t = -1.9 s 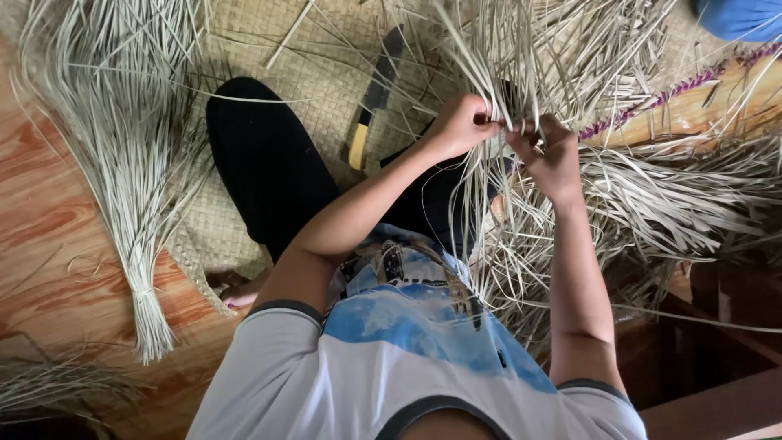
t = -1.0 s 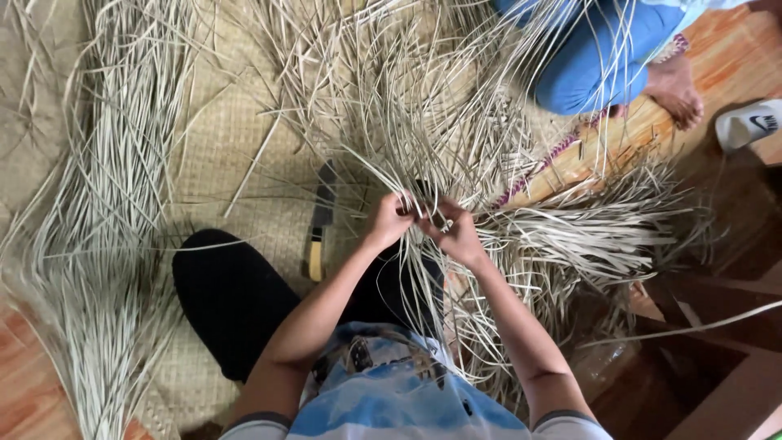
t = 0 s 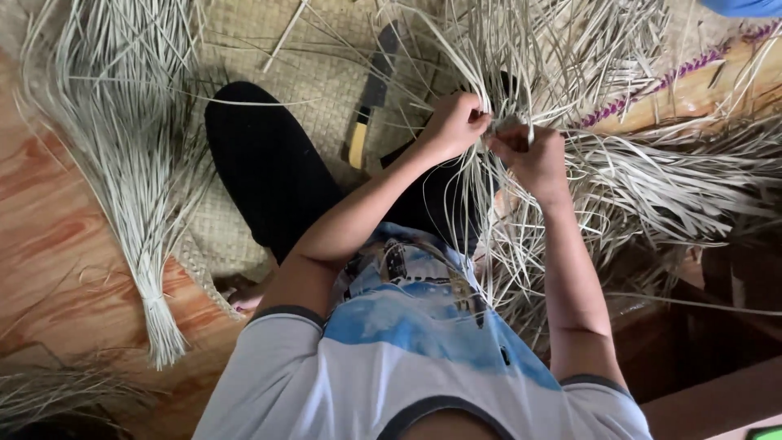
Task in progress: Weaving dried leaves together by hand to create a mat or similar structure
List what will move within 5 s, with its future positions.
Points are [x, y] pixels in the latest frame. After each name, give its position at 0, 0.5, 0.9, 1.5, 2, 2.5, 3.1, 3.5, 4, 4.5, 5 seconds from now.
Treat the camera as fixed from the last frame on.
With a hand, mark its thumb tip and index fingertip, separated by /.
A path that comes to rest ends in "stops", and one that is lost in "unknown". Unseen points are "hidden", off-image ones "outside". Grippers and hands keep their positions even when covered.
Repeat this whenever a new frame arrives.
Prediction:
left hand: [489, 122]/[475, 128] [494, 120]/[491, 123] [495, 124]/[492, 129] [491, 125]/[485, 120] [491, 120]/[487, 116] [493, 115]/[484, 123] [494, 124]/[492, 120] [493, 124]/[488, 127] [488, 118]/[492, 113] stops
right hand: [489, 142]/[497, 141] [508, 112]/[510, 118] [499, 112]/[507, 111] [507, 132]/[503, 132] [498, 141]/[501, 138] [509, 140]/[506, 133] [506, 112]/[502, 128] [501, 119]/[503, 115] [509, 109]/[512, 111] stops

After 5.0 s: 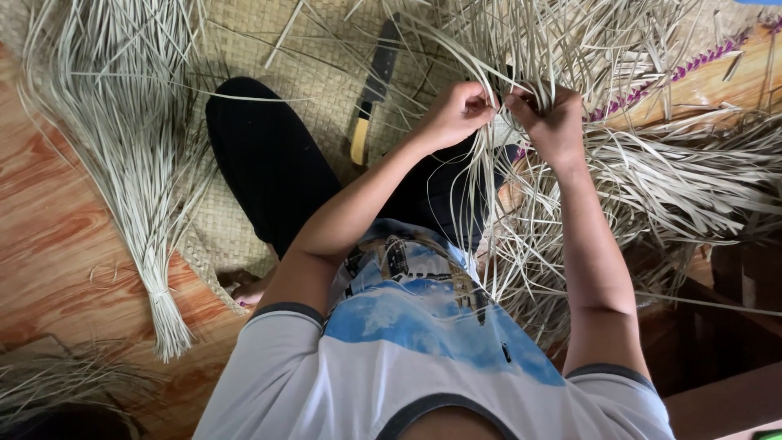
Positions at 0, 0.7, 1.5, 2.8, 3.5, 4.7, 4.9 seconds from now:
right hand: [509, 103]/[511, 105] [508, 106]/[508, 103] [500, 119]/[503, 104] [499, 117]/[503, 109] [529, 86]/[528, 61] [498, 116]/[501, 107] [500, 117]/[501, 110]

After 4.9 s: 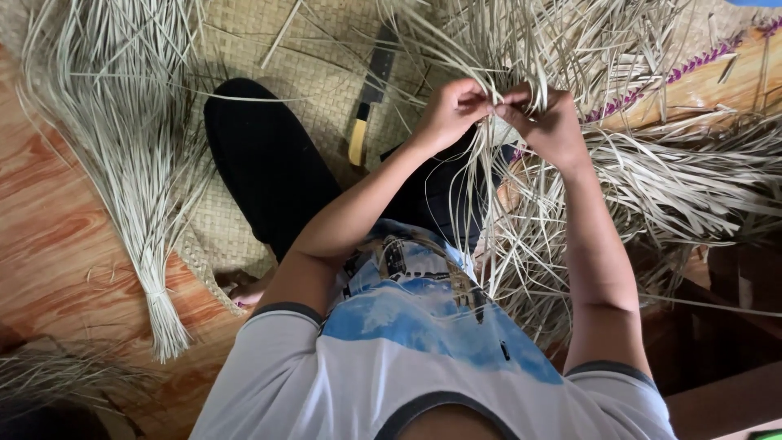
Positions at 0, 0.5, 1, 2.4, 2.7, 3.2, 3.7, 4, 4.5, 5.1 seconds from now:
partly woven dried leaf piece: [500, 128] [502, 130] [501, 129] [499, 123] [498, 121] [508, 116] [510, 115] [510, 115] [507, 119] [498, 123]
left hand: [490, 107]/[487, 104] [492, 111]/[494, 109] [489, 115]/[491, 108] [494, 107]/[493, 107] [499, 105]/[500, 98] [499, 100]/[501, 98] [500, 99]/[502, 92] [500, 102]/[502, 94] [501, 104]/[503, 99] [499, 107]/[490, 91]
right hand: [498, 110]/[499, 104] [500, 113]/[501, 108] [508, 98]/[509, 95] [504, 103]/[509, 96] [502, 103]/[504, 96] [508, 90]/[509, 88] [512, 82]/[509, 81] [513, 78]/[507, 78] [510, 98]/[512, 79] [496, 128]/[497, 120]

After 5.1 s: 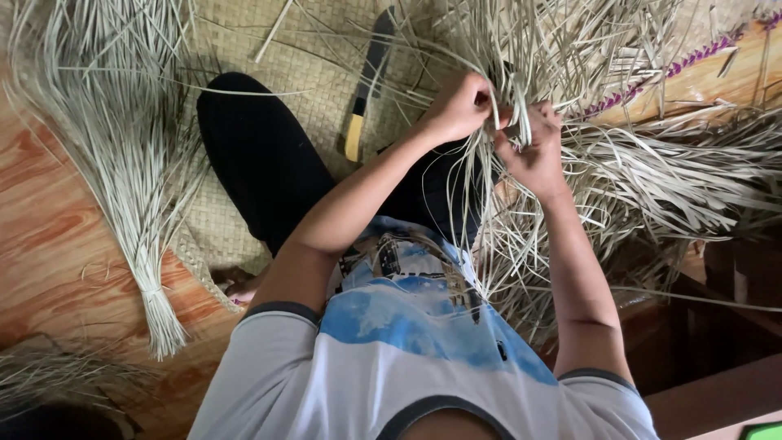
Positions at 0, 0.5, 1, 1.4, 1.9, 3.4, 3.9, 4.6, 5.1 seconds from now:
left hand: [496, 111]/[486, 95] [495, 107]/[497, 110] [494, 108]/[494, 100] [496, 106]/[497, 89] [494, 108]/[492, 117] [494, 111]/[499, 112] [510, 94]/[515, 99] [492, 55]/[499, 49] [468, 36]/[474, 34]
right hand: [493, 133]/[494, 124] [502, 119]/[528, 138] [510, 105]/[506, 101] [503, 96]/[507, 94] [502, 116]/[511, 114] [501, 122]/[505, 103] [492, 152]/[496, 133] [528, 156]/[525, 123] [551, 225]/[539, 181]

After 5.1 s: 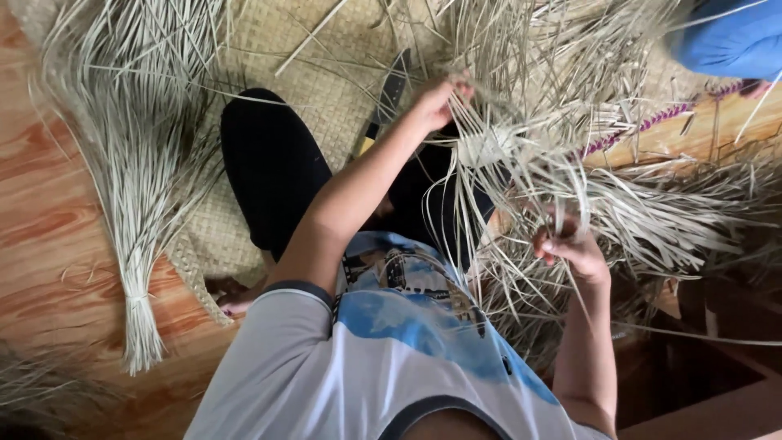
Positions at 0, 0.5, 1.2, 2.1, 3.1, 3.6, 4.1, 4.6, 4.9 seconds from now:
partly woven dried leaf piece: [486, 147] [504, 152] [514, 162] [514, 148] [513, 147] [514, 148] [511, 146] stops
left hand: [465, 71]/[471, 70] [512, 55]/[500, 89] [491, 16]/[498, 26] [504, 138]/[478, 154] [508, 149]/[500, 157] [507, 141]/[485, 156] [507, 144]/[502, 138] [496, 150]/[498, 150] [511, 142]/[503, 147]
right hand: [541, 246]/[529, 205] [595, 271]/[588, 240] [622, 290]/[599, 267] [508, 152]/[514, 155] [520, 139]/[523, 126] [521, 136]/[520, 133] [520, 136]/[518, 134] [517, 141]/[524, 141] [510, 142]/[516, 135]

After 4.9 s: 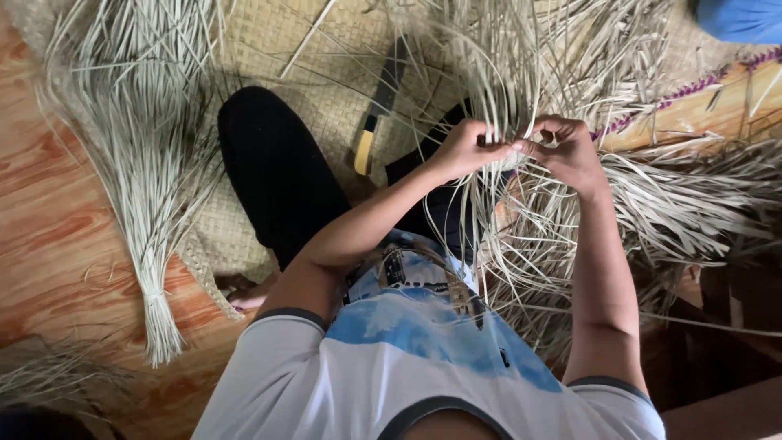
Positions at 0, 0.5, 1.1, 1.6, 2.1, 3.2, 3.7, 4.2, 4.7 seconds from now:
left hand: [512, 147]/[504, 152] [493, 153]/[498, 147] [497, 132]/[498, 132] [483, 131]/[454, 138] [492, 128]/[521, 114] [480, 146]/[487, 144] [485, 137]/[494, 129] [224, 97]/[206, 113] [486, 132]/[486, 142]
right hand: [511, 147]/[518, 139] [514, 158]/[514, 148] [509, 142]/[522, 144] [503, 142]/[509, 143] [515, 146]/[512, 132] [506, 157]/[506, 118] [506, 147]/[508, 129] [516, 149]/[518, 130] [514, 151]/[514, 125]

